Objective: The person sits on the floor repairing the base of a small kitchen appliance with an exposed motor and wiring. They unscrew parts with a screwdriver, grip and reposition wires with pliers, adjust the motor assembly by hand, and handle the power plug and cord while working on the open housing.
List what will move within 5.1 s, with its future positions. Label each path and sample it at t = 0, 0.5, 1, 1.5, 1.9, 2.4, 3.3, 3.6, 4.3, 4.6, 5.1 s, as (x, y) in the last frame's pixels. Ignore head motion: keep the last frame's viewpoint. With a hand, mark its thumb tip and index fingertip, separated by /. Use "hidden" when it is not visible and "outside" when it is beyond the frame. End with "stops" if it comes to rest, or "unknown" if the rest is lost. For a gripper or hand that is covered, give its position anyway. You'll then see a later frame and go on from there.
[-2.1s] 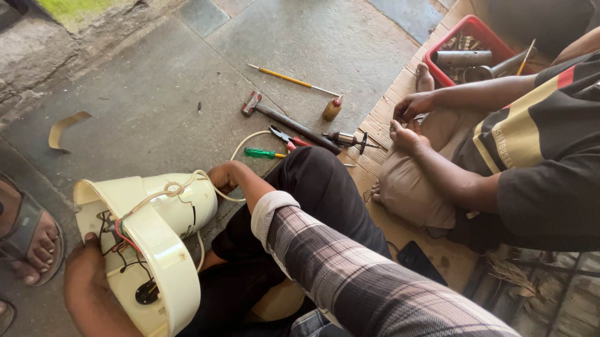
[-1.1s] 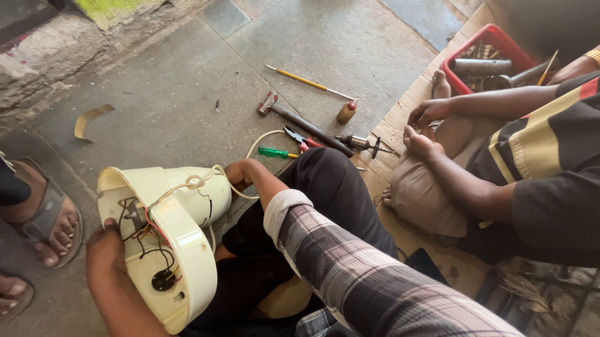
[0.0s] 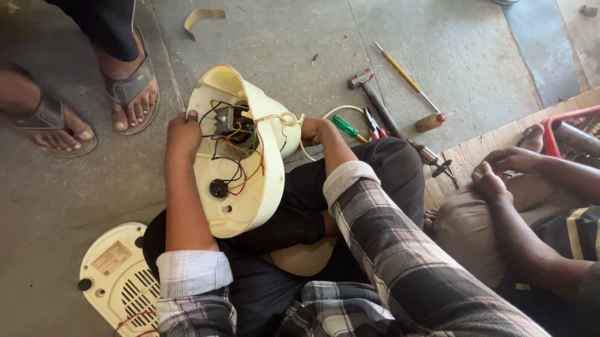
cream appliance housing with motor: (242, 148) (268, 137) (277, 123) (289, 114) (313, 133) (311, 143) (310, 142) (310, 142) (284, 101) (283, 113) (308, 161)
knotted cream power cord with plug: (289, 120) (329, 123) (398, 150) (417, 186) (424, 188) stops
left hand: (194, 107)/(199, 113) (214, 97)/(216, 101) (220, 92)/(220, 94) (240, 74)/(242, 82) (243, 142)/(240, 141) (240, 147)/(238, 144) (288, 228)/(275, 205) (303, 243)/(293, 216) (238, 84)/(250, 95) (240, 107)/(245, 108) (265, 160)/(263, 148)
right hand: (270, 139)/(267, 139) (310, 103)/(308, 121) (456, 82)/(432, 99) (407, 147)/(411, 142) (343, 211)/(341, 199) (342, 226)/(338, 216) (313, 232)/(303, 220) (323, 244)/(312, 236) (335, 60)/(333, 64) (331, 88)/(330, 86) (340, 107)/(340, 101)

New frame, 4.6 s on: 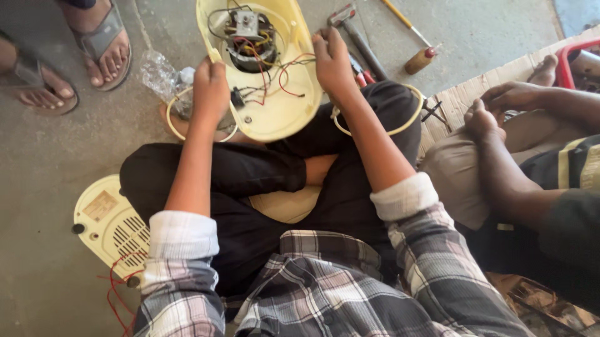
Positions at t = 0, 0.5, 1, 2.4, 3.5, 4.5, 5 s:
cream appliance housing with motor: (262, 61) (286, 107) (296, 117) (281, 125) stops
left hand: (219, 58)/(228, 60) (246, 111)/(247, 101) (260, 122)/(254, 110) (250, 131)/(247, 115) (247, 126)/(241, 112) stops
right hand: (311, 30)/(311, 29) (319, 48)/(320, 41) (312, 77)/(316, 78) (295, 79)/(296, 83) stops

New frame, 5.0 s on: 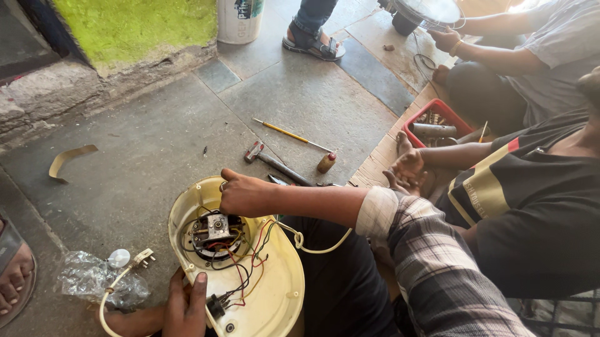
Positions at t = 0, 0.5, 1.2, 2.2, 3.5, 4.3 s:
left hand: (202, 277)/(190, 265) (200, 278)/(190, 265) (200, 273)/(190, 261) (171, 269)/(177, 263) (197, 249)/(190, 248) (181, 266)/(181, 263)
right hand: (234, 211)/(239, 212) (231, 213)/(235, 214) (231, 211)/(235, 211) (231, 207)/(237, 208) (240, 197)/(243, 199) (304, 129)/(309, 125)

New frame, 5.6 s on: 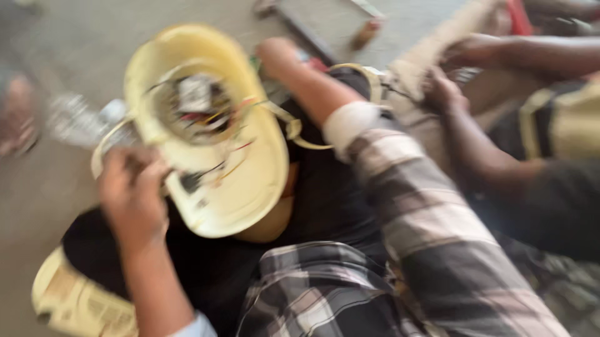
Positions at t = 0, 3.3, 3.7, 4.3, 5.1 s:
cream appliance housing with motor: (206, 131) (204, 134) (199, 136) (214, 132) (230, 126)
green-handled screwdriver: hidden hidden hidden (306, 9) (205, 39)
left hand: (155, 164)/(150, 163) (148, 138)/(126, 91) (142, 138)/(121, 94) (154, 113)/(150, 92) (214, 106)/(206, 93)
right hand: (266, 64)/(264, 59) (285, 34)/(285, 39) (281, 35)/(278, 45) outside (219, 32)/outside

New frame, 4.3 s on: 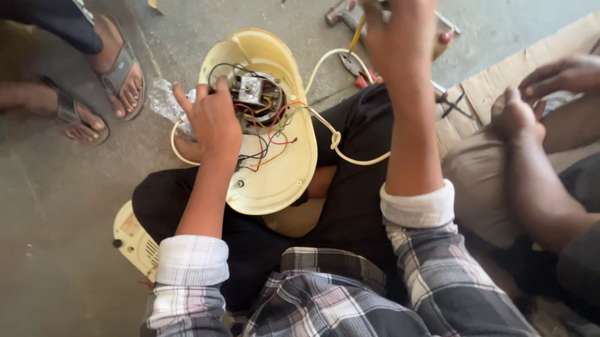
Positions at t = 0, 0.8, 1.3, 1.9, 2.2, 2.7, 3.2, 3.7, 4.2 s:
cream appliance housing with motor: (261, 122) (290, 114) (308, 106) (312, 105) (299, 108) (289, 111) (302, 105) (297, 108) (278, 128)
green-handled screwdriver: (362, 21) (243, 47) (258, 31) (272, 28) (276, 31) (263, 45) (260, 33) (233, 49) (189, 70)
left hand: (221, 98)/(222, 81) (266, 100)/(262, 87) (282, 90)/(280, 80) (288, 89)/(285, 81) (298, 97)/(282, 68) (282, 87)/(278, 68) (296, 77)/(294, 61) (285, 84)/(285, 65) (255, 100)/(251, 85)
right hand: (374, 2)/outside (257, 42)/outside (277, 25)/outside (293, 22)/outside (288, 21)/outside (274, 43)/outside (262, 24)/outside (242, 45)/outside (198, 87)/(144, 14)

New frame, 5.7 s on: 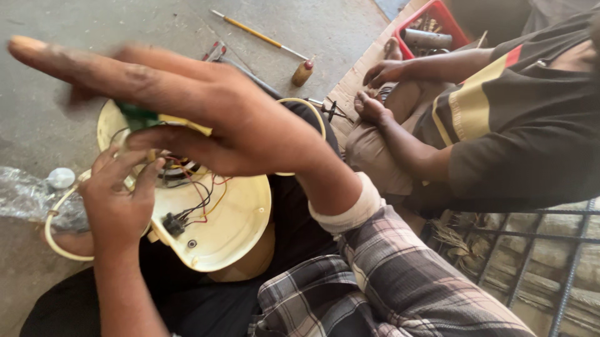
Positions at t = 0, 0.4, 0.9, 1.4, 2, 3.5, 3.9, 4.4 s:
cream appliance housing with motor: (192, 183) (196, 180) (195, 182) (164, 235) (223, 157) (226, 151) (227, 149) (217, 160)
green-handled screwdriver: (142, 120) (122, 115) (112, 110) (52, 195) (181, 98) (191, 81) (184, 70) (169, 95)
left hand: (160, 163)/(150, 159) (164, 160)/(155, 152) (157, 167)/(147, 156) (133, 191)/(117, 181) (195, 147)/(187, 139) (198, 137)/(188, 126) (196, 135)/(187, 123) (183, 145)/(178, 138)
right hand: (148, 144)/(74, 63) (141, 133)/(56, 61) (106, 146)/(50, 69) (26, 203)/outside (192, 88)/(189, 47) (187, 56)/(210, 36) (197, 33)/(223, 7) (157, 106)/(176, 75)

